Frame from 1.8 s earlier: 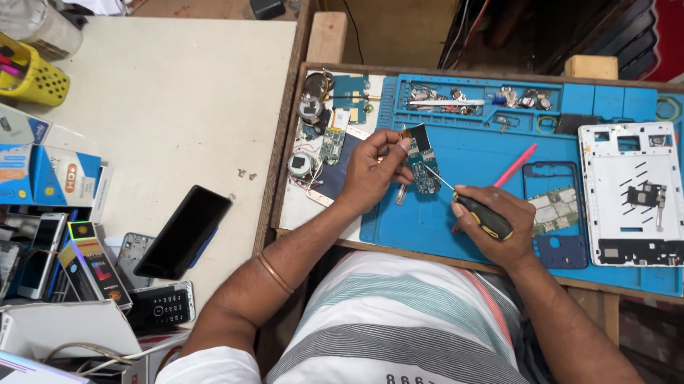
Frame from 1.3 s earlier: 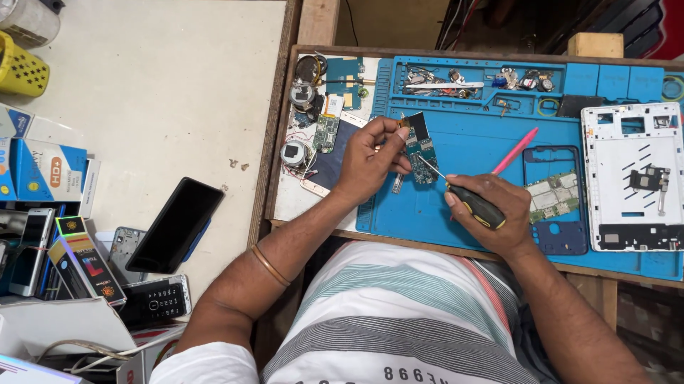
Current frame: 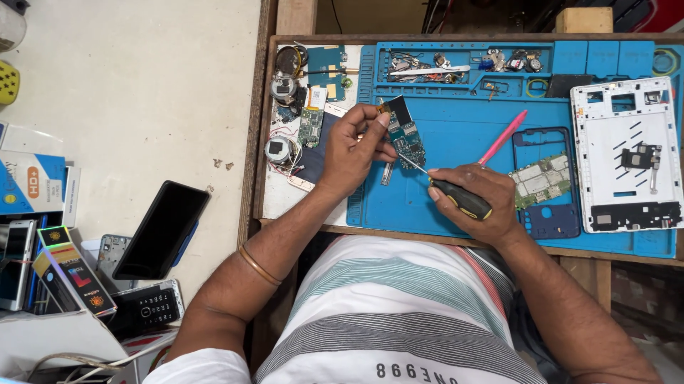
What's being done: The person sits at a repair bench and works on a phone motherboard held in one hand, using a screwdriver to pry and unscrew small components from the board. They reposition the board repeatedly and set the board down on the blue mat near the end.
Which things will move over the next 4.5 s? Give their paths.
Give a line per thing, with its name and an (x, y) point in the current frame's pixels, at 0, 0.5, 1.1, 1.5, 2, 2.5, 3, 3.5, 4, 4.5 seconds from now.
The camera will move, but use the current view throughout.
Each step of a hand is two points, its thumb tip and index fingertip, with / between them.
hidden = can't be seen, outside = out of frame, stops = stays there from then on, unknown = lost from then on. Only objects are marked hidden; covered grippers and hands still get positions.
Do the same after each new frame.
black and yellow screwdriver: (450, 191) (459, 180) (457, 181) (457, 181) (470, 173) (471, 171) (463, 179) (457, 184) stops
right hand: (433, 191)/(434, 172) (443, 182)/(444, 163) (440, 185)/(440, 165) (440, 185)/(439, 167) (453, 174)/(456, 156) (453, 174)/(457, 155) (445, 181)/(447, 161) (439, 184)/(439, 167) stops

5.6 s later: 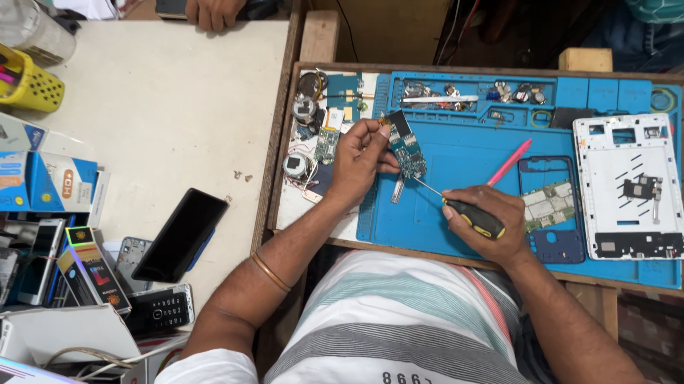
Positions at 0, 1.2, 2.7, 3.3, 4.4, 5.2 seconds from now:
teal phone motherboard with black patch: (405, 145) (411, 153) (444, 198) stops
black and yellow screwdriver: (464, 209) (470, 207) (483, 184) (481, 188) (479, 192) (475, 196)
left hand: (385, 129)/(391, 132) (394, 135)/(399, 141) (429, 180)/(436, 179) stops
right hand: (447, 209)/(446, 193) (453, 207)/(454, 191) (461, 194)/(466, 177) (459, 197)/(465, 180) (456, 198)/(457, 186) (450, 204)/(451, 194)

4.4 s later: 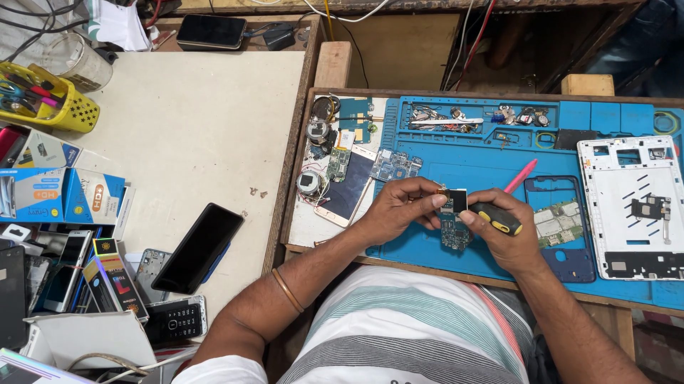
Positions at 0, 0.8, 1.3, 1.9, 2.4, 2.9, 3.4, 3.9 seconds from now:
teal phone motherboard with black patch: (454, 219) (453, 215) (455, 216) (459, 213) (444, 192) (429, 177) (429, 179) (432, 185)
left hand: (437, 199)/(445, 198) (434, 196)/(443, 194) (436, 198)/(445, 197) (440, 206)/(445, 199) (425, 185)/(430, 178) (414, 171)/(416, 164) (414, 174)/(415, 169) (421, 180)/(420, 173)

